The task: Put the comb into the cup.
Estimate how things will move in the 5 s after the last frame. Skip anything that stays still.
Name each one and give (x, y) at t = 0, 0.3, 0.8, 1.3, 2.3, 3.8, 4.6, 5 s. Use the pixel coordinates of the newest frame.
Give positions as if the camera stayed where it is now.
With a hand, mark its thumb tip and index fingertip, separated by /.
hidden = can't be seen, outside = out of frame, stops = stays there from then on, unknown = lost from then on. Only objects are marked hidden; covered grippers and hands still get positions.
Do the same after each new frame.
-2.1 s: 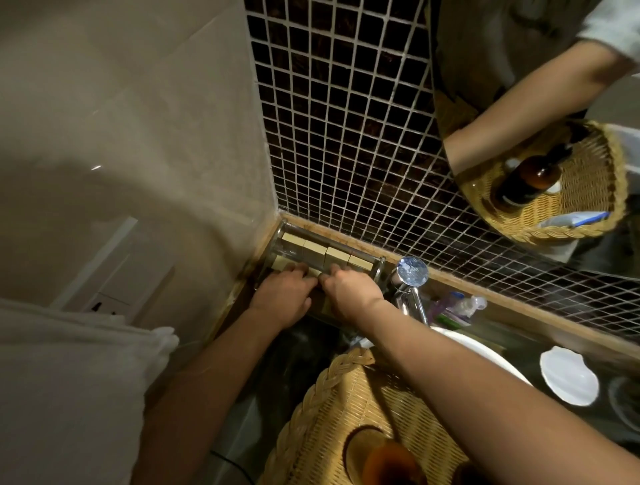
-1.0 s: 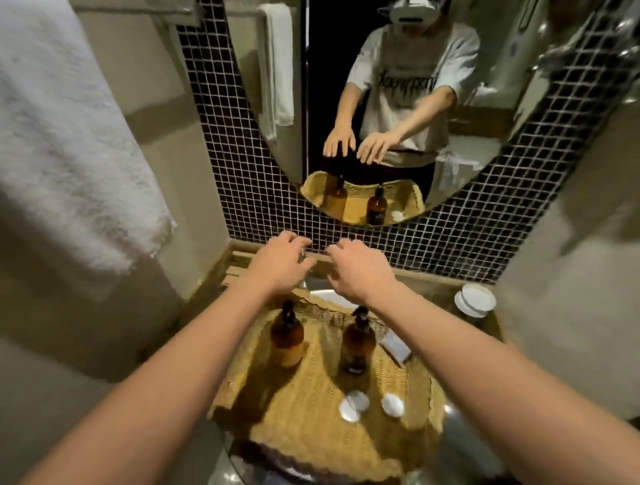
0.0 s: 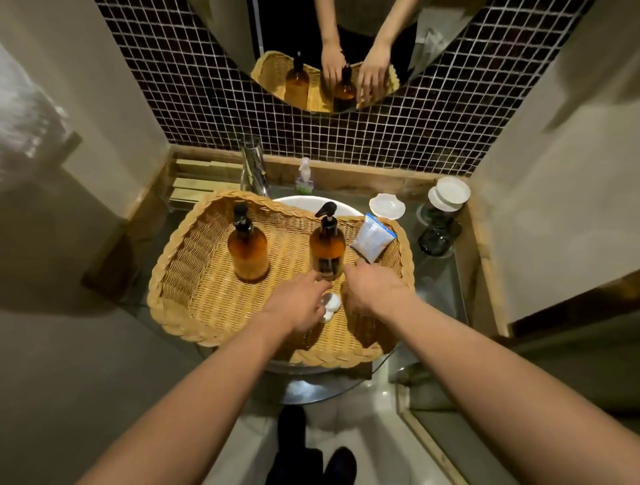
pair of small round white soaps: (330, 305) (331, 305) (328, 311) (329, 311) (386, 177) (360, 200) (379, 195) (388, 203)
small round white soap: hidden hidden hidden hidden (407, 197) (382, 202) (391, 202) (397, 207)
left hand: (327, 303)/(330, 284) (316, 316)/(334, 296) (322, 310)/(327, 296) (324, 315)/(325, 298) (390, 186)/(386, 161) (364, 200)/(364, 191) (383, 197)/(384, 187) (385, 202)/(393, 191)
right hand: (353, 293)/(349, 271) (356, 299)/(352, 281) (353, 305)/(348, 284) (353, 302)/(347, 282) (410, 202)/(411, 185) (379, 206)/(380, 206) (391, 202)/(392, 195) (398, 213)/(397, 204)

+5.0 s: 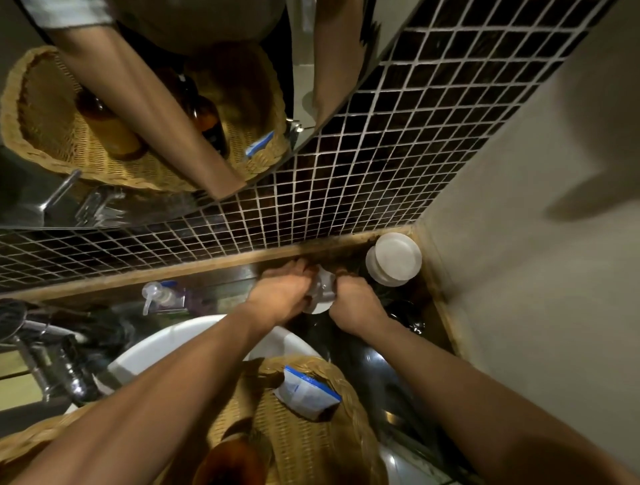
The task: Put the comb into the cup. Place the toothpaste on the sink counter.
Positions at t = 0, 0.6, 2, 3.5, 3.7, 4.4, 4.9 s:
small round white soap: (328, 288) (324, 287) (313, 291) (313, 291) (313, 291) (313, 291) hidden
white and blue toothpaste packet: (306, 393) (306, 393) (306, 393) (306, 393) (298, 390) (276, 397) (265, 337)
left hand: (310, 291)/(317, 266) (311, 291)/(316, 263) (283, 293)/(286, 272) (267, 365)/(268, 343) (250, 390)/(252, 364) (215, 394)/(222, 384) (230, 375)/(226, 309)
right hand: (332, 302)/(327, 285) (321, 293)/(320, 276) (334, 293)/(333, 268) (313, 401)/(314, 381) (303, 410)/(313, 386) (285, 424)/(292, 419) (293, 362)/(287, 362)

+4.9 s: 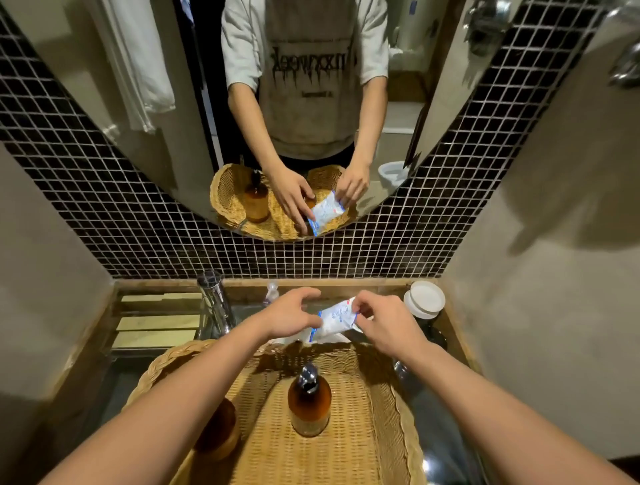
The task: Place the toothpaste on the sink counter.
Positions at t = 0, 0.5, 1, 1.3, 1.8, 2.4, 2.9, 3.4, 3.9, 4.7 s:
white and blue toothpaste packet: (336, 319) (329, 308) (327, 308) (326, 319) (326, 315) (314, 310) (315, 309) (316, 310) (316, 308) (321, 314)
left hand: (320, 323)/(319, 293) (331, 325)/(331, 300) (317, 315)/(323, 290) (316, 317)/(326, 304) (320, 324)/(331, 316) (313, 327)/(318, 316) (313, 324)/(319, 314) (311, 328)/(319, 316) (313, 328)/(320, 314) (303, 311)/(302, 292)
right hand: (357, 316)/(355, 314) (348, 306)/(343, 301) (338, 313)/(331, 305) (330, 321)/(322, 315) (334, 323)/(327, 326) (325, 319)/(320, 322) (323, 315)/(318, 318) (327, 317)/(315, 318) (322, 318)/(320, 317) (339, 302)/(333, 296)

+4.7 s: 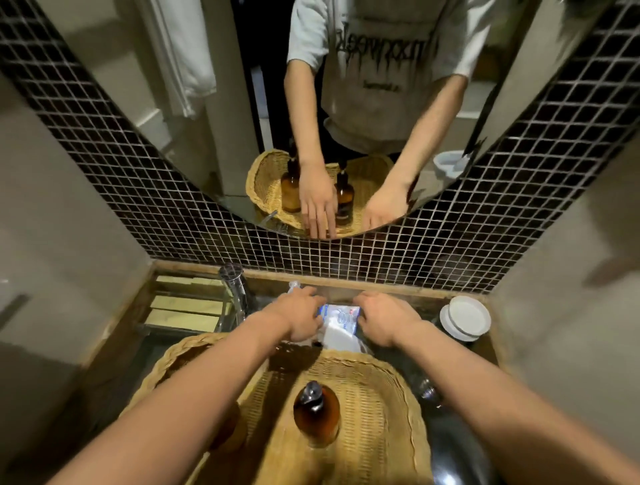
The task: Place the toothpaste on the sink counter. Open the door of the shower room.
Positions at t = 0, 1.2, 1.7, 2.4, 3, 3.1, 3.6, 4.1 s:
left hand: (320, 316)/(323, 294) outside unknown
right hand: (361, 312)/(357, 303) outside unknown

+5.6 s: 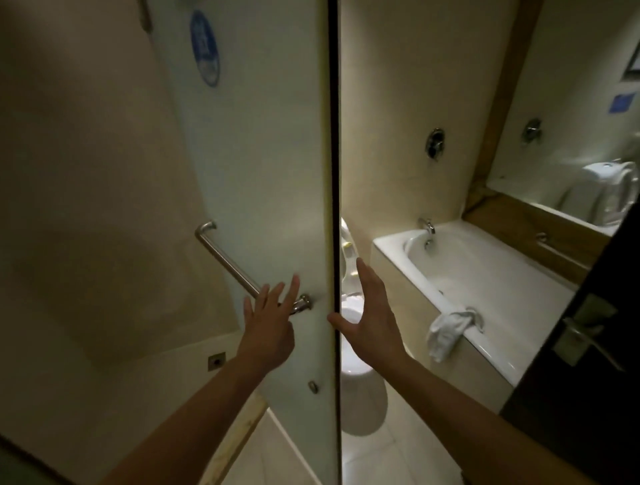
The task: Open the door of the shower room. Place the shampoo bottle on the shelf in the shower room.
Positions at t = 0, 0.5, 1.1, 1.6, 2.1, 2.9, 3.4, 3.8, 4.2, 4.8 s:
frosted glass shower door: (272, 230) (284, 225) (299, 218) (304, 213) (306, 211) (255, 207) stops
left hand: (285, 323)/(291, 272) (315, 314)/(329, 271) (345, 291)/(355, 252) (357, 271)/(365, 238) (361, 272)/(365, 239) (109, 459)/(67, 423) unknown
right hand: (328, 314)/(360, 257) (369, 286)/(377, 231) (400, 256)/(377, 214) (406, 238)/(387, 200) (398, 242)/(384, 202) (146, 441)/(101, 394) outside unknown

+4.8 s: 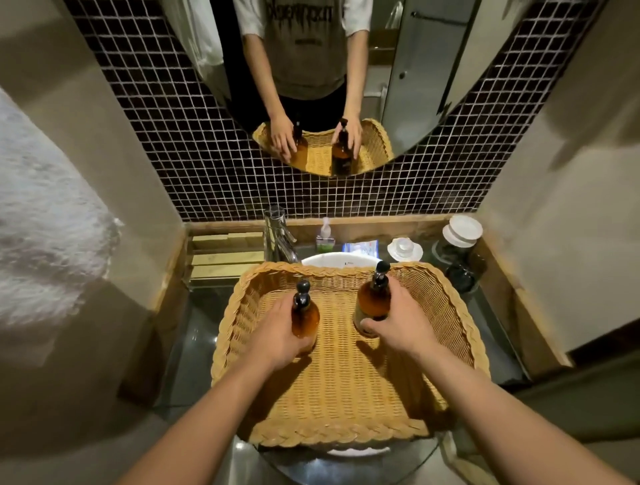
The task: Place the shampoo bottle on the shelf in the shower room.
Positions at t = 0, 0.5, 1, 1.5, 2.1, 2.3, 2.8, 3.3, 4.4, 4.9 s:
amber pump bottle with yellow label: (304, 322) (317, 317) (355, 279) (524, 330) outside outside outside outside outside outside
amber pump bottle with dark label: (372, 306) (372, 306) (416, 291) (607, 373) outside outside outside outside outside outside
left hand: (317, 337)/(302, 296) (331, 330)/(320, 291) (378, 293)/(365, 239) (575, 369)/(558, 287) outside outside outside outside outside outside
right hand: (358, 322)/(382, 277) (360, 313)/(378, 286) (398, 293)/(430, 259) (607, 372)/outside outside outside outside outside outside outside

